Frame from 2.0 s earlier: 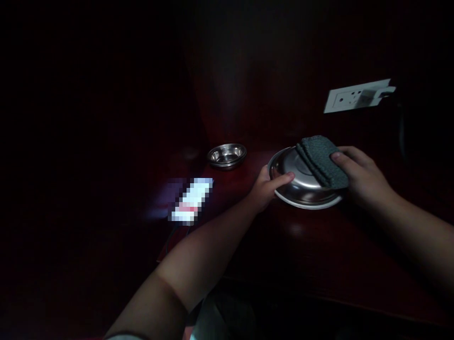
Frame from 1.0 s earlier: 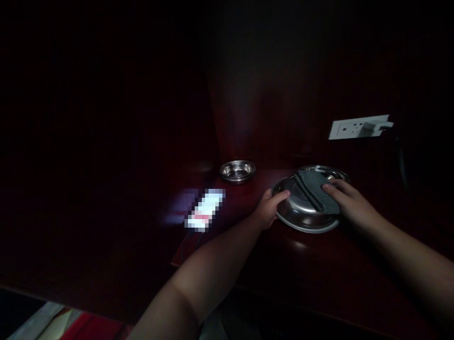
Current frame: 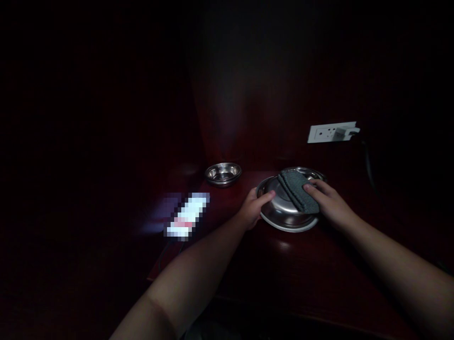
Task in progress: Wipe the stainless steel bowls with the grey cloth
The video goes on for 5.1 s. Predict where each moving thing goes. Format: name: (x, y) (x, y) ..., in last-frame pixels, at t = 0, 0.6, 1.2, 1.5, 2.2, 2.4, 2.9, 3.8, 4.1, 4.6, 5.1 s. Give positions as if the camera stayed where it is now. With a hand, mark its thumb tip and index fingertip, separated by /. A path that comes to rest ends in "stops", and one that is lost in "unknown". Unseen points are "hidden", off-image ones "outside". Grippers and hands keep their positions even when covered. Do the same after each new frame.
stainless steel bowl: (288, 203) (288, 202) (288, 204) (289, 204) (290, 199) (289, 200) (289, 202) (288, 199) (289, 206) (291, 214) (289, 217)
left hand: (275, 192)/(274, 187) (274, 192)/(270, 188) (276, 194)/(273, 188) (274, 194)/(274, 187) (268, 189)/(272, 185) (267, 189)/(272, 186) (267, 189)/(271, 186) (278, 198)/(274, 187) (275, 198)/(275, 188) (274, 199)/(277, 195) (274, 198)/(276, 196)
right hand: (302, 186)/(301, 186) (305, 184)/(304, 183) (302, 185)/(300, 185) (300, 187)/(298, 184) (304, 183)/(306, 178) (302, 184)/(303, 179) (301, 187)/(299, 179) (304, 184)/(302, 180) (300, 186)/(298, 184) (299, 190)/(295, 190) (298, 192)/(291, 189)

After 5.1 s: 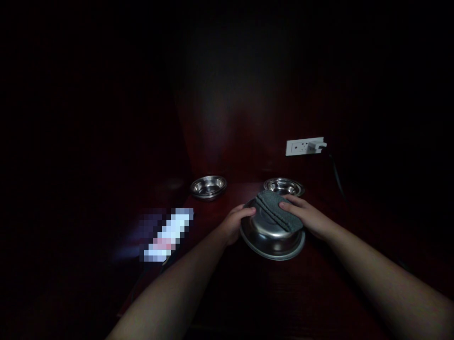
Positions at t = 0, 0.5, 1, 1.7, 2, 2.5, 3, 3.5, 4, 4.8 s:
stainless steel bowl: (272, 230) (273, 229) (272, 229) (272, 227) (271, 218) (272, 214) (272, 215) (272, 212) stops
grey cloth: (278, 211) (279, 211) (278, 211) (279, 209) (280, 203) (282, 201) (281, 202) (286, 198) stops
left hand: (257, 211)/(260, 208) (257, 210)/(261, 206) (257, 210)/(261, 206) (257, 207)/(260, 202) (247, 199)/(254, 195) (254, 208)/(256, 199) (256, 208)/(257, 199) (260, 211)/(258, 197) (261, 210)/(261, 199) (257, 211)/(256, 200)
right hand: (279, 203)/(273, 200) (279, 202)/(272, 200) (278, 202)/(273, 199) (278, 201)/(276, 200) (280, 199)/(280, 194) (281, 197)/(282, 194) (280, 199)/(281, 194) (286, 192)/(289, 191) (282, 197)/(283, 195) (286, 193)/(285, 191)

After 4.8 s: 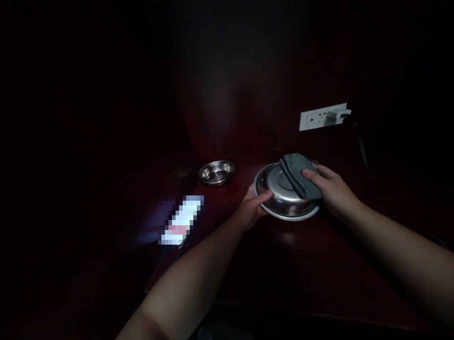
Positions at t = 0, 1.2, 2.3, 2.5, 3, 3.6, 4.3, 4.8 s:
right hand: (302, 170)/(301, 168) (297, 176)/(293, 173) stops

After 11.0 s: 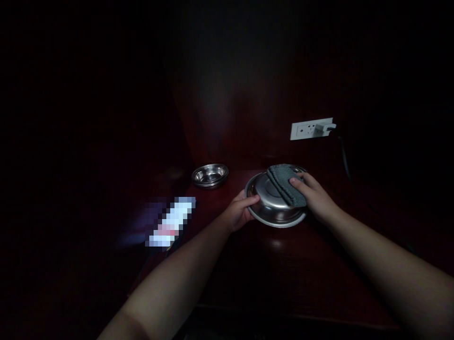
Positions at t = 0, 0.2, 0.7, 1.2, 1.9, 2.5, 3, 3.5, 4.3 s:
stainless steel bowl: (276, 198) (275, 199) (275, 195) (275, 200) (273, 205) (274, 207) (256, 201) (252, 182) (241, 186)
grey cloth: (287, 185) (286, 185) (287, 185) (284, 192) (283, 196) (280, 198) (291, 193) (315, 202) (306, 191)
left hand: (260, 199)/(260, 189) (262, 198)/(261, 188) (261, 196)/(261, 187) (260, 202)/(259, 191) (262, 200)/(259, 195) (259, 197)/(255, 195) (243, 194)/(244, 186) (261, 207)/(262, 201) (249, 208)/(253, 202)
right hand: (290, 179)/(291, 180) (289, 179)/(289, 179) (304, 171)/(291, 172) (294, 177)/(286, 176) (294, 185)/(286, 186) (290, 188)/(285, 188) (293, 187)/(286, 188) (308, 182)/(310, 191) (296, 177)/(291, 183)

